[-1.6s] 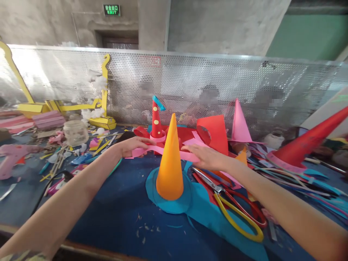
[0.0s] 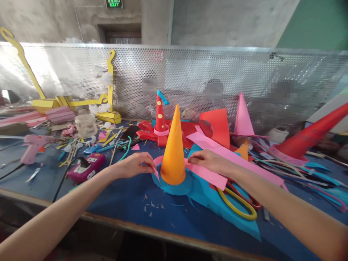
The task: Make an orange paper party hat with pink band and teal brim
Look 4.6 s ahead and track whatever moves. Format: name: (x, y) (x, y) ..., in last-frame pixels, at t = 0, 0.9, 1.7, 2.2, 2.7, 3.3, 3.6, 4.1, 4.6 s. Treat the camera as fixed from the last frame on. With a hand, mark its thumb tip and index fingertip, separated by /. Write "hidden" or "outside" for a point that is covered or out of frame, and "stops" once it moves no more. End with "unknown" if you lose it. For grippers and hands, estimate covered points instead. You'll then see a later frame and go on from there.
narrow pink paper band: (159, 160) (181, 187) (176, 183) (181, 184) (177, 183) (173, 180) (173, 179) stops
orange paper cone: (174, 151) (174, 151) (179, 147) (175, 147) (176, 146) (176, 145) (177, 144) stops
left hand: (154, 172)/(156, 173) (165, 183)/(162, 179) (170, 183)/(166, 184) (170, 181)/(171, 184) (171, 181)/(171, 182) (170, 165)/(168, 152) (177, 167)/(177, 150) (166, 152)/(169, 146) (161, 159)/(168, 159)
right hand: (190, 160)/(188, 164) (190, 182)/(192, 184) (184, 181)/(182, 183) (190, 179)/(190, 185) (185, 180)/(185, 186) (183, 181)/(182, 184) (185, 178)/(184, 182) (185, 175)/(182, 178) (184, 174)/(182, 176)

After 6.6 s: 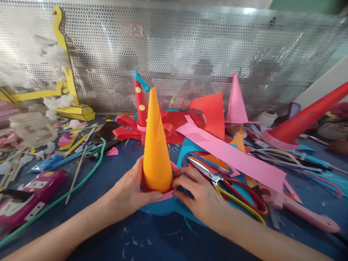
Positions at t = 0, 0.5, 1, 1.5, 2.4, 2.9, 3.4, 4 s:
narrow pink paper band: (166, 196) (169, 196) (168, 196) (168, 196) (165, 208) (164, 204) (164, 211) (165, 208)
round teal paper brim: (162, 207) (163, 206) (162, 206) (164, 205) (171, 202) (162, 199) stops
teal paper offcut sheet: (191, 213) (193, 195) (196, 189) (205, 191) (229, 147) stops
left hand: (162, 193)/(158, 160) (159, 192)/(155, 160) (158, 190)/(154, 164) (162, 191)/(160, 162) (164, 208)/(154, 151) (163, 202)/(157, 151) (163, 209)/(160, 154) (161, 201)/(159, 196)
right hand: (176, 191)/(174, 189) (201, 214)/(193, 199) (194, 214)/(188, 195) (190, 191)/(183, 190) (182, 196)/(171, 196) (190, 185)/(178, 182) (188, 188)/(179, 193) (182, 190)/(173, 193)

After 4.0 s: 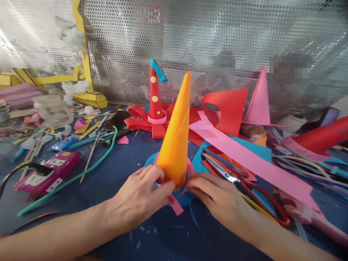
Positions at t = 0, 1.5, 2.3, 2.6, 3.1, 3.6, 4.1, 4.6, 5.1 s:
narrow pink paper band: (175, 203) (171, 186) (168, 186) (169, 185) (170, 185) (171, 184) (178, 186) (180, 189) (181, 186)
left hand: (170, 195)/(169, 190) (153, 153)/(160, 149) (154, 157)/(167, 147) (154, 164)/(163, 146) (159, 156)/(169, 145) (163, 159)/(176, 155) (170, 181)/(174, 177) (169, 186)/(181, 186) (170, 187)/(177, 187)
right hand: (193, 187)/(184, 189) (189, 182)/(184, 187) (185, 183)/(180, 187) (186, 181)/(181, 186) (185, 181)/(181, 186) (185, 182)/(182, 188) (186, 182)/(182, 187) (191, 182)/(184, 185) (190, 181)/(183, 185)

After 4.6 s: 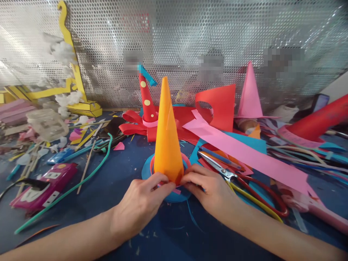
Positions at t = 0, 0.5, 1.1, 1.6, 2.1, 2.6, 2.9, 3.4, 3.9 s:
narrow pink paper band: (176, 190) (177, 187) (186, 182) (177, 181) (175, 182) stops
left hand: (164, 188)/(176, 186) (165, 189)/(173, 187) (167, 186)/(168, 193) (168, 184)/(172, 187) (168, 180)/(171, 185) (165, 181)/(170, 185) (167, 180)/(171, 185) (166, 178)/(170, 182) (166, 178)/(169, 185)
right hand: (186, 181)/(180, 185) (186, 180)/(179, 186) (195, 167)/(186, 168) (190, 163)/(184, 165) (188, 169)/(185, 174) (196, 158)/(186, 154) (173, 165)/(163, 136) (174, 156)/(167, 136) (195, 144)/(188, 131)

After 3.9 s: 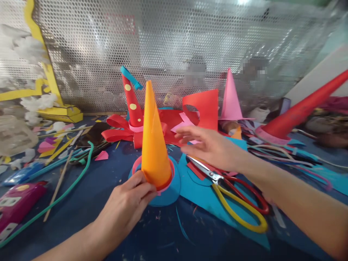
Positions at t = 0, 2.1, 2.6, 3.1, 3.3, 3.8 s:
pink hot glue gun with glue-crusted nozzle: hidden (209, 177) (201, 181) (198, 180) stops
right hand: (182, 151)/(175, 137) (203, 189)/(204, 197) (199, 195)/(208, 211) (198, 192)/(207, 212) (196, 189)/(208, 213) (194, 192)/(205, 209)

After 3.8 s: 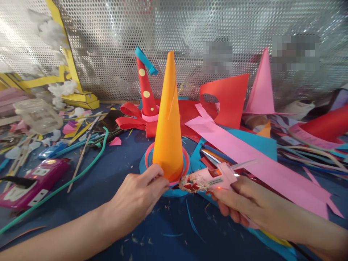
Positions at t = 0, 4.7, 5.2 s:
pink hot glue gun with glue-crusted nozzle: (211, 179) (246, 227) (304, 192)
right hand: (209, 189)/(219, 208) (248, 225)/(235, 221) (296, 191)/(288, 178)

